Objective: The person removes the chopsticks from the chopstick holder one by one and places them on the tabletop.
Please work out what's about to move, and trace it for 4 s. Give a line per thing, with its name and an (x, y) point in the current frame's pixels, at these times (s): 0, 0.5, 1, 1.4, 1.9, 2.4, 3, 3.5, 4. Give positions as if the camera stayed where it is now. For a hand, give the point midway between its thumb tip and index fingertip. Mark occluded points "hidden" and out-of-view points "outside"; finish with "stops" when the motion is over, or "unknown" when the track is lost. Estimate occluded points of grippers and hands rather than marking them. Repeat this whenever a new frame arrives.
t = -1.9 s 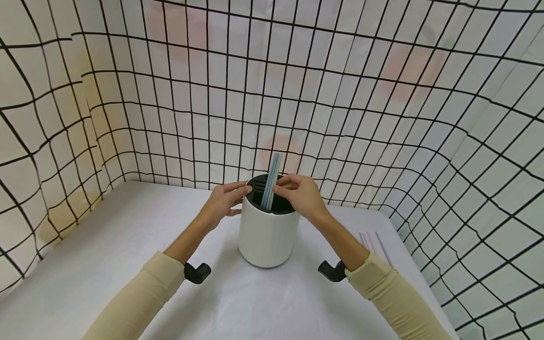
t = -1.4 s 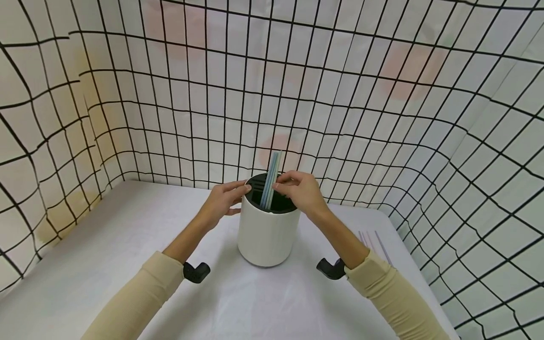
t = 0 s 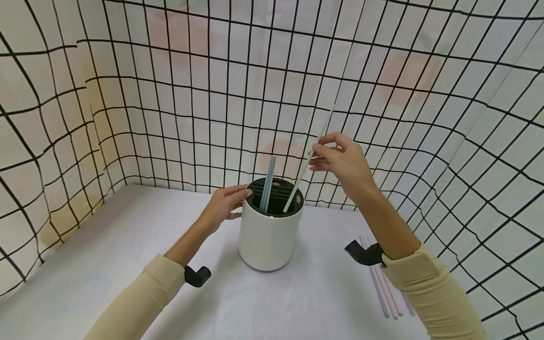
pale green chopstick: (309, 159) (337, 168) (354, 198) (360, 229) (360, 255) (361, 272) (360, 274) (358, 274) (361, 288)
right hand: (317, 146) (344, 148) (358, 176) (364, 205) (364, 230) (365, 246) (364, 254) stops

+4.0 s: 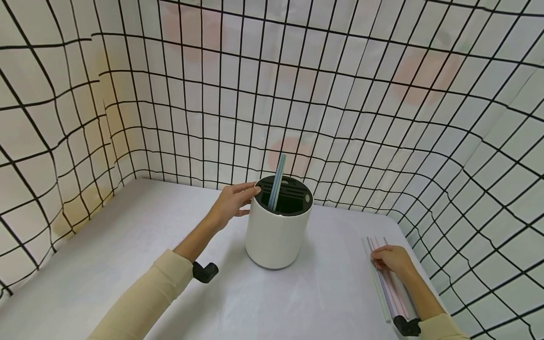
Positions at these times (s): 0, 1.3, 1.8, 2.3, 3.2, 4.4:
pale green chopstick: (279, 181) (279, 181) (279, 181) (279, 182) (296, 171) (352, 201)
right hand: (375, 254) (300, 181) (287, 185) (282, 188) (303, 160) (356, 181)

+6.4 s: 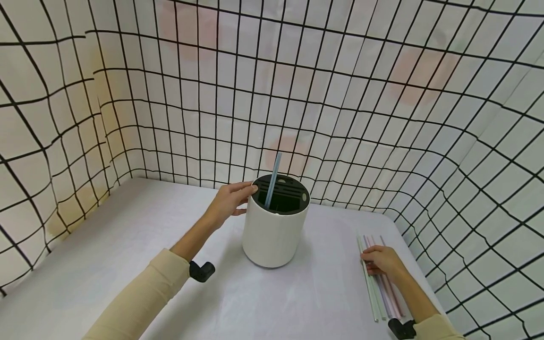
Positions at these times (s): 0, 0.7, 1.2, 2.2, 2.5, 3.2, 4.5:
light blue chopstick: (275, 180) (275, 180) (275, 180) (275, 180) (275, 180) (274, 181) (325, 153)
right hand: (364, 255) (366, 253) (352, 214) (290, 180) (279, 184) (277, 186) (330, 139)

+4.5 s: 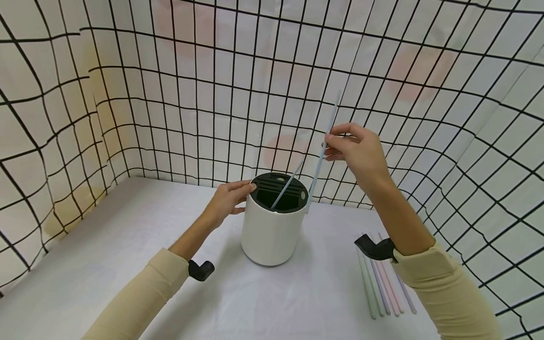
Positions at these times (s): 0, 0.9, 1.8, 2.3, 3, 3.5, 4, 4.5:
light blue chopstick: (324, 151) (355, 191) (360, 253) (362, 273) (359, 275) (354, 275) (352, 286) (352, 286)
right hand: (329, 137) (358, 173) (360, 231) (362, 251) (359, 255) (358, 255) (360, 252) (346, 216)

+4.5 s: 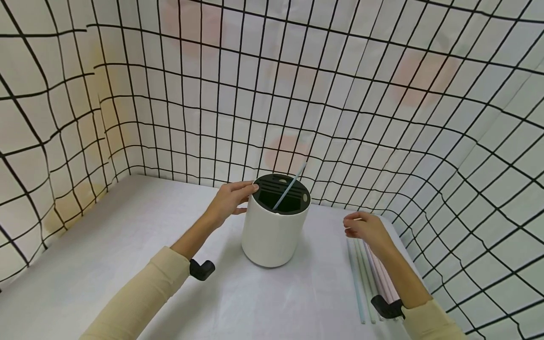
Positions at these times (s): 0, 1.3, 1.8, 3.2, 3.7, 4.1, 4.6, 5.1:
light blue chopstick: (291, 184) (291, 185) (291, 184) (345, 167) (350, 204) (353, 227) (351, 261) (350, 271)
right hand: (348, 219) (294, 189) (294, 186) (353, 148) (355, 182) (355, 205) (353, 232) (350, 246)

